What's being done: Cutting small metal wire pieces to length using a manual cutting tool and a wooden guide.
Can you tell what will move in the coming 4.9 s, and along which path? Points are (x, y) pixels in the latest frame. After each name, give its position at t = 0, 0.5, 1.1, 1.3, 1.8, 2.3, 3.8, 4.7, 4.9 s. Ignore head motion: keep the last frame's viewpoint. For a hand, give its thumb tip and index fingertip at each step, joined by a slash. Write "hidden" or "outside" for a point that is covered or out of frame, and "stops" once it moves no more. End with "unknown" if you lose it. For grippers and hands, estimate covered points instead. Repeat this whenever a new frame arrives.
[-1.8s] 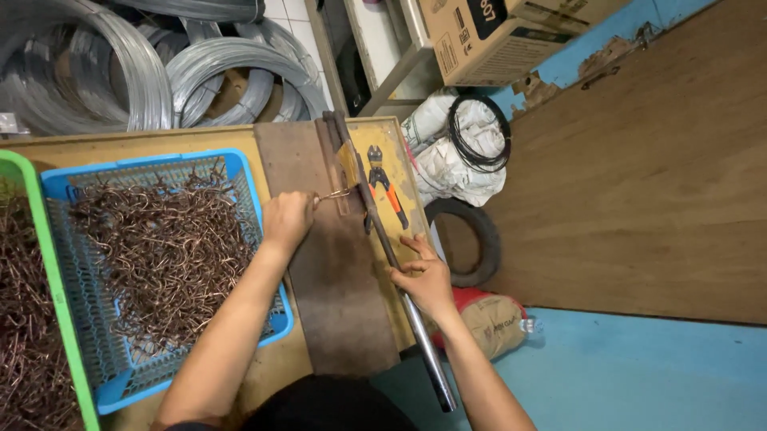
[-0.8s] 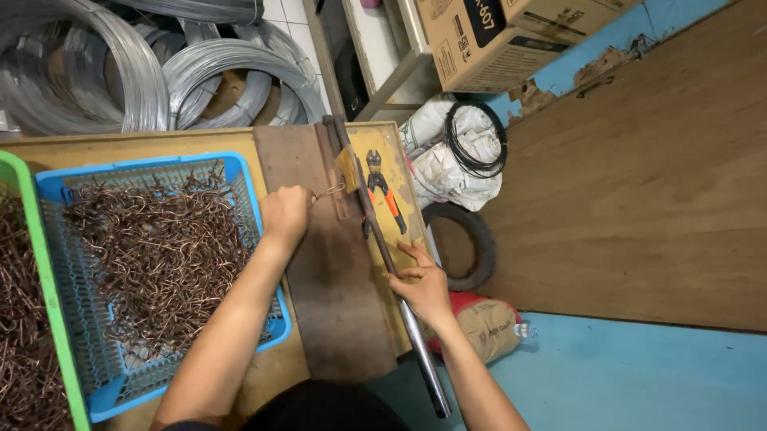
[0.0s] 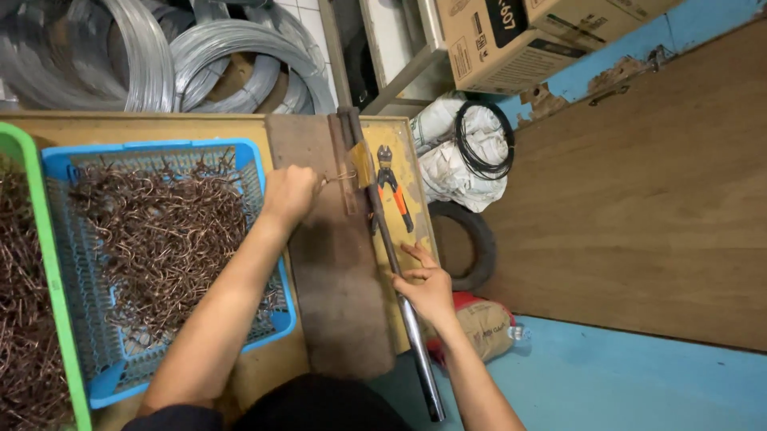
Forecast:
long metal press lever: (393, 260) (397, 253) (391, 255) (387, 258) (383, 257) (384, 256) (377, 244) stops
left hand: (319, 184)/(311, 191) (313, 186)/(309, 194) (334, 180)/(338, 177) (347, 182)/(352, 179) stops
right hand: (389, 279)/(395, 279) (394, 272)/(404, 280) (390, 276)/(402, 285) (385, 278)/(396, 286) (377, 273)/(388, 284) (384, 271)/(386, 281) (383, 253)/(376, 297) (378, 254)/(370, 289) (378, 258)/(371, 294)

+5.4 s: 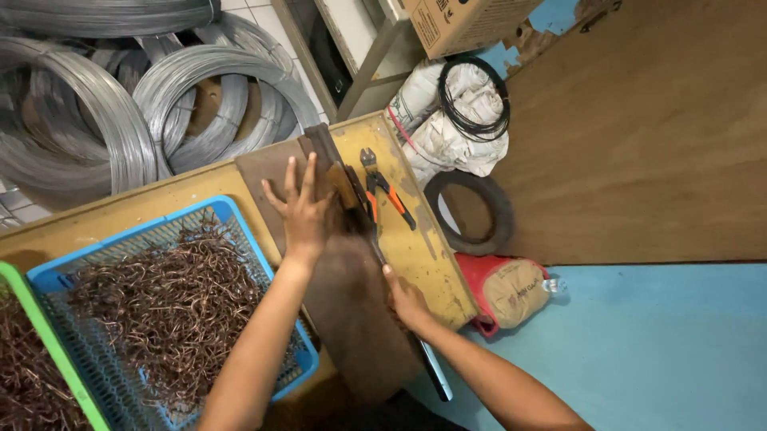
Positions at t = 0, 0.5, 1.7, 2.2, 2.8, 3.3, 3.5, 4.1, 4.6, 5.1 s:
long metal press lever: (379, 257) (379, 258) (387, 270) (406, 249) (407, 258) (382, 267) stops
bent copper wire piece: hidden hidden hidden (336, 201) (348, 217) (312, 277) (310, 335) hidden hidden hidden
left hand: (334, 195)/(335, 195) (336, 198)/(335, 196) (336, 199)/(333, 198) (336, 205)/(335, 201) (340, 227)/(340, 222) (308, 292)/(303, 285) (296, 348)/(298, 339) (171, 423)/(177, 400) outside outside
right hand: (383, 272)/(385, 305) (383, 270)/(385, 304) (385, 283)/(400, 285) (405, 264)/(422, 266) (403, 271)/(419, 272) (382, 282)/(394, 283) (380, 284)/(392, 270) (221, 329)/(222, 306) outside outside

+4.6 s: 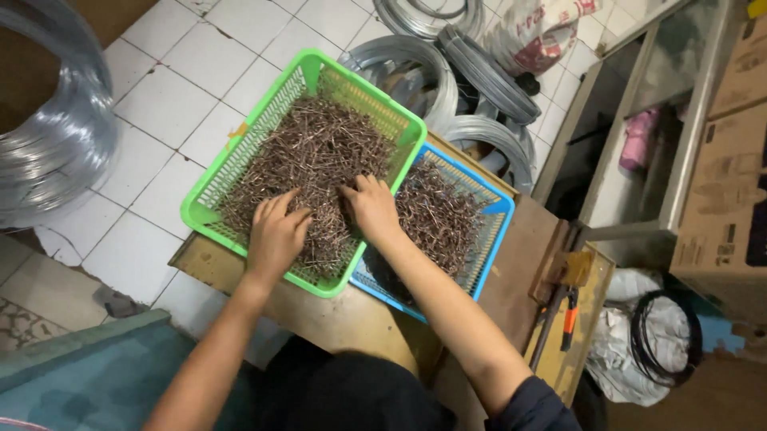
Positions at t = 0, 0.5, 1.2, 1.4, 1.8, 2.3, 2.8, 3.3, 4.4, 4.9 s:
long metal press lever: (544, 333) (544, 333) (544, 333) (544, 333) (536, 346) (544, 358) (579, 357) (559, 359) (557, 334) (550, 334)
bent copper wire piece: hidden hidden (446, 245) (484, 266) (544, 278) (539, 262) (552, 267) (556, 273) hidden hidden
left hand: (310, 220)/(309, 211) (317, 218)/(312, 201) (438, 250)/(446, 245) (475, 267)/(481, 263) (539, 275)/(536, 271) (536, 260)/(532, 257) (541, 263)/(538, 263) (549, 271)/(550, 269) (565, 273)/(562, 270) (557, 267)/(561, 266)
right hand: (348, 198)/(344, 193) (342, 193)/(342, 186) (455, 245)/(449, 244) (492, 269)/(486, 267) (535, 365)/(532, 366) (538, 362)/(542, 369) (572, 369)/(578, 375) (555, 367)/(559, 376) (565, 338)/(533, 366) (554, 336)/(527, 366)

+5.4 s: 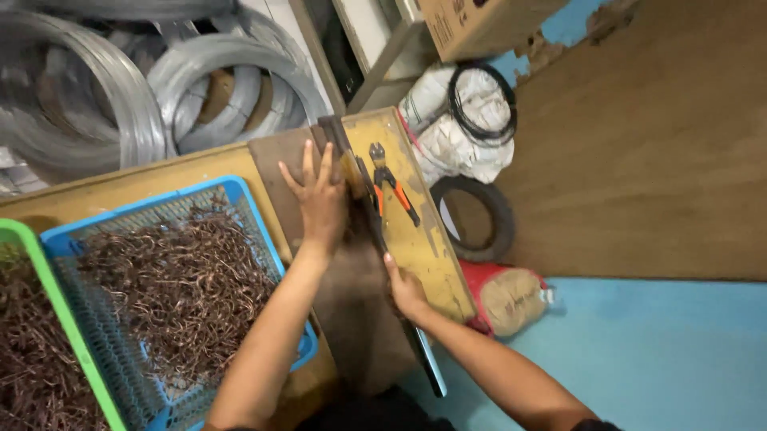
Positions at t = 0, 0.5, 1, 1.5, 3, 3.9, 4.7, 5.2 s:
long metal press lever: (383, 249) (388, 250) (389, 251) (392, 254) (417, 255) (389, 269) (370, 305) (370, 305)
bent copper wire piece: hidden hidden hidden hidden (351, 199) (305, 263) hidden hidden
left hand: (348, 185)/(346, 179) (347, 189)/(346, 184) (350, 188)/(346, 180) (350, 191)/(345, 185) (345, 203)/(343, 196) (296, 281)/(290, 272) (212, 375)/(209, 369) (176, 409)/(172, 397)
right hand: (385, 254)/(384, 284) (388, 253)/(391, 297) (388, 255)/(391, 297) (387, 257)/(390, 298) (408, 267)/(429, 273) (385, 280)/(398, 280) (233, 346)/(225, 327) (173, 349)/(173, 339)

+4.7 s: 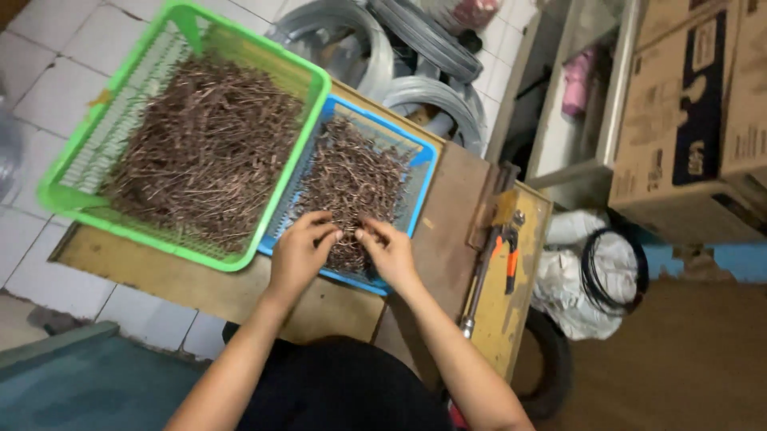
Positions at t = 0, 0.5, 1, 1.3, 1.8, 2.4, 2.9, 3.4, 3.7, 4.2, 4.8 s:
long metal press lever: (475, 291) (475, 291) (475, 291) (475, 291) (475, 291) (475, 291) (475, 291) (481, 290) (483, 293) (515, 289) (503, 292)
bent copper wire piece: hidden hidden hidden hidden hidden (292, 204) (400, 211) (467, 213) (470, 209) (470, 214) (482, 214)
left hand: (338, 235)/(337, 232) (310, 231)/(313, 223) (250, 205)/(244, 202) (250, 204)/(245, 202) (291, 200)/(285, 193) (285, 223)/(300, 236) (388, 214)/(389, 208) (460, 211)/(462, 209) (464, 204)/(464, 203) (462, 210)/(461, 210) (475, 208)/(476, 209)
right hand: (357, 234)/(362, 219) (336, 200)/(340, 195) (281, 166)/(295, 155) (279, 164)/(289, 159) (291, 176)/(294, 171) (302, 190)/(298, 179) (415, 208)/(411, 211) (464, 302)/(466, 313) (466, 306)/(471, 313) (501, 305)/(498, 309) (490, 307)/(482, 315)

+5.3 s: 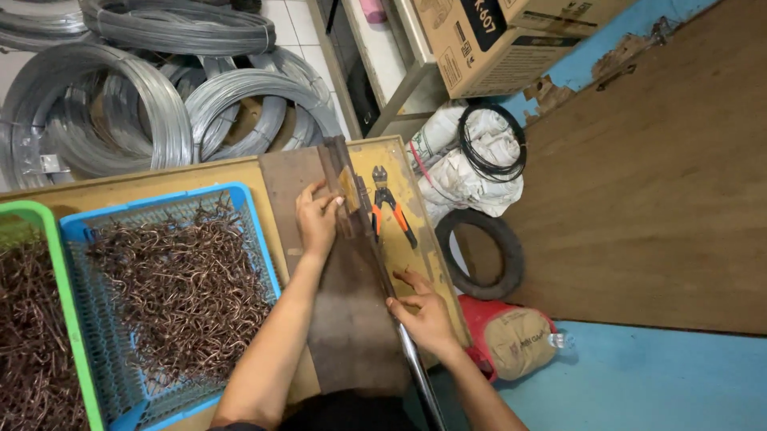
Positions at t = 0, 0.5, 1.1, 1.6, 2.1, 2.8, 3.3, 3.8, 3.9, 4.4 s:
long metal press lever: (388, 284) (385, 283) (379, 263) (378, 263) (378, 267) (378, 266) (381, 267) (380, 271) (381, 275) (400, 251)
left hand: (339, 198)/(338, 194) (343, 196)/(341, 192) (345, 198)/(343, 193) (346, 197)/(344, 202) (346, 197)/(343, 192) (346, 198)/(345, 188) (347, 201)/(345, 195) (344, 203)/(344, 196) (343, 203)/(342, 198) (347, 209)/(347, 206)
right hand: (390, 300)/(388, 309) (389, 296)/(369, 304) (384, 268)/(384, 312) (382, 272)/(388, 310) (380, 274)/(379, 312) (377, 277)/(377, 316) (381, 274)/(382, 320) (380, 284)/(378, 301) (377, 287)/(384, 296) (400, 265)/(406, 279)

